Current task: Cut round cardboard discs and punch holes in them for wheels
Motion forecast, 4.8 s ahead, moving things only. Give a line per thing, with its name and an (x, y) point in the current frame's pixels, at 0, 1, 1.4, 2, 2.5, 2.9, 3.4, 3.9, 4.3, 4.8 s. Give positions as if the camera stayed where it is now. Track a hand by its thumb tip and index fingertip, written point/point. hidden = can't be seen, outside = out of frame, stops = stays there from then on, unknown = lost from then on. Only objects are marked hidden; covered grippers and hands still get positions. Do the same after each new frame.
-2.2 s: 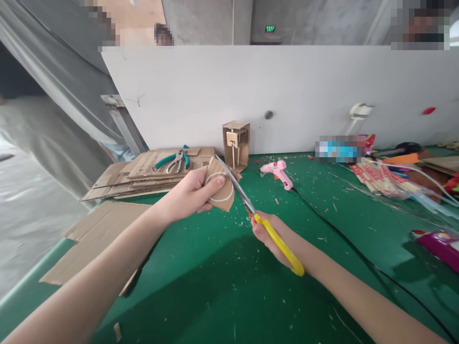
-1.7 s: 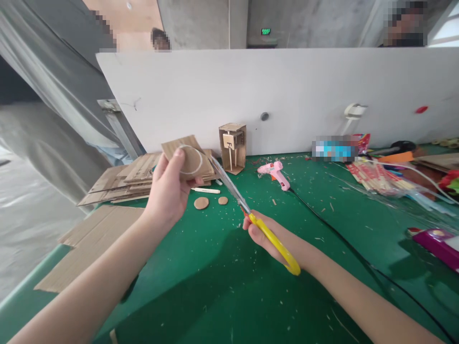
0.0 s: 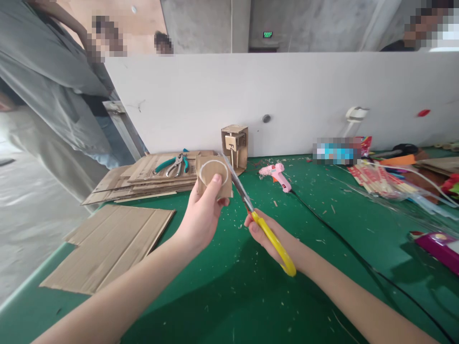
cardboard piece with white circle: (214, 175) (214, 174) (215, 174) (221, 177) (224, 177) (223, 178) (224, 178) (224, 178) (223, 183) (224, 183)
left hand: (221, 175)/(221, 172) (223, 178)/(223, 181) (225, 179)/(224, 181) (228, 181)/(227, 189) (230, 182)/(229, 191) (232, 183)/(232, 189) (234, 184)/(231, 192) (233, 183)/(229, 188) (230, 178)/(232, 184) (231, 179)/(235, 188)

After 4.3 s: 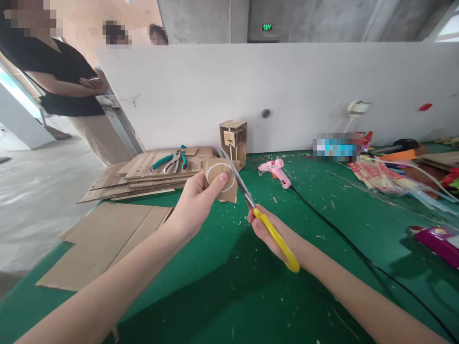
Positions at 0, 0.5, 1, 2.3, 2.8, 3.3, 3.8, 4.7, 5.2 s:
cardboard piece with white circle: (221, 179) (222, 179) (221, 180) (214, 178) (221, 177) (221, 178) (222, 180) (220, 177) (215, 171)
left hand: (228, 173)/(231, 179) (230, 175)/(234, 184) (230, 175)/(229, 189) (226, 177)/(222, 173) (229, 177)/(226, 175) (231, 177)/(227, 174) (231, 179)/(229, 176) (229, 177)/(227, 174) (224, 173)/(219, 178)
right hand: (249, 219)/(252, 226) (249, 217)/(254, 227) (250, 215)/(258, 230) (257, 216)/(260, 226) (255, 219)/(257, 228) (252, 216)/(259, 228) (249, 216)/(262, 229) (253, 215)/(272, 230) (259, 226)/(254, 226)

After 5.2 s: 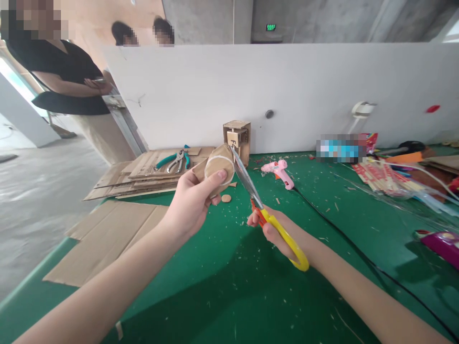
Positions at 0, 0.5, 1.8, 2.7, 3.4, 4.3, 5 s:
left hand: (228, 173)/(223, 178) (234, 179)/(232, 176) (236, 180)/(234, 182) (228, 173)/(223, 172) (230, 176)/(225, 176) (234, 179)/(224, 187) (232, 177)/(222, 178)
right hand: (262, 227)/(257, 227) (257, 225)/(258, 232) (250, 225)/(268, 233) (262, 223)/(258, 228) (260, 226)/(258, 233) (250, 225)/(266, 234) (257, 218)/(263, 235)

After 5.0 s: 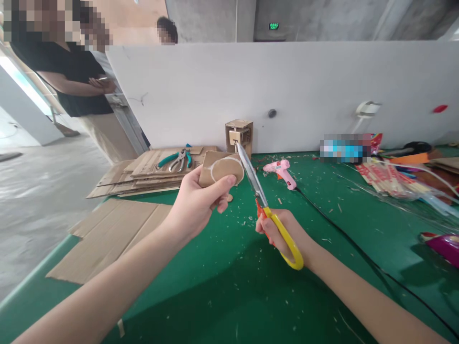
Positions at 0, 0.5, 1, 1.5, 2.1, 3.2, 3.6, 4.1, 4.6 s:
left hand: (236, 177)/(225, 178) (232, 176)/(227, 171) (235, 178)/(229, 175) (238, 180)/(231, 180) (237, 180)/(232, 180) (232, 176)/(226, 176) (235, 180)/(236, 178) (236, 179)/(234, 181) (237, 181)/(235, 185)
right hand: (259, 217)/(265, 235) (258, 231)/(256, 229) (259, 229)/(257, 228) (254, 225)/(266, 231) (257, 225)/(266, 235) (271, 221)/(262, 226) (265, 228)/(257, 228) (261, 228)/(261, 232) (255, 223)/(269, 231)

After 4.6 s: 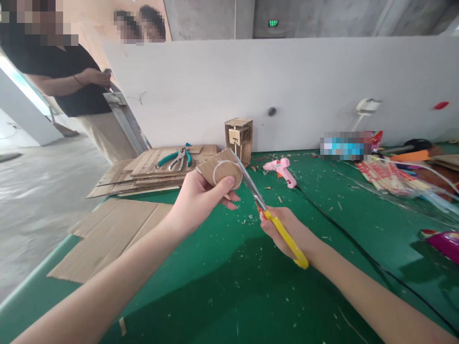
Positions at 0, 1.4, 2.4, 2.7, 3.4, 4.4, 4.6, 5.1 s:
cardboard piece with white circle: (225, 173) (215, 163) (224, 174) (224, 174) (225, 176) (222, 171) (224, 173) (227, 176)
left hand: (236, 180)/(235, 184) (226, 168)/(221, 168) (236, 178)/(228, 179) (236, 178)/(230, 179) (236, 180)/(231, 180) (231, 174)/(226, 180) (233, 176)/(228, 182) (235, 178)/(230, 183)

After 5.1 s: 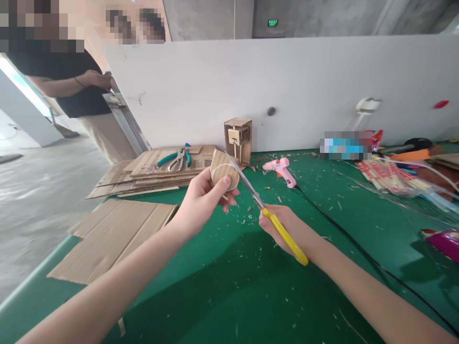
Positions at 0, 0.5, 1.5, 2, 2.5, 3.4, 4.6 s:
cardboard piece with white circle: (225, 176) (225, 176) (218, 166) (225, 172) (226, 173) (226, 174) (219, 170)
left hand: (234, 178)/(229, 183) (234, 178)/(230, 184) (221, 170)/(220, 177) (231, 176)/(228, 180) (231, 177)/(228, 183) (232, 178)/(229, 185) (226, 174)/(222, 177)
right hand: (256, 217)/(271, 232) (253, 217)/(273, 229) (264, 215)/(267, 226) (260, 224)/(259, 227) (259, 221)/(262, 230) (255, 217)/(269, 229) (260, 217)/(263, 225)

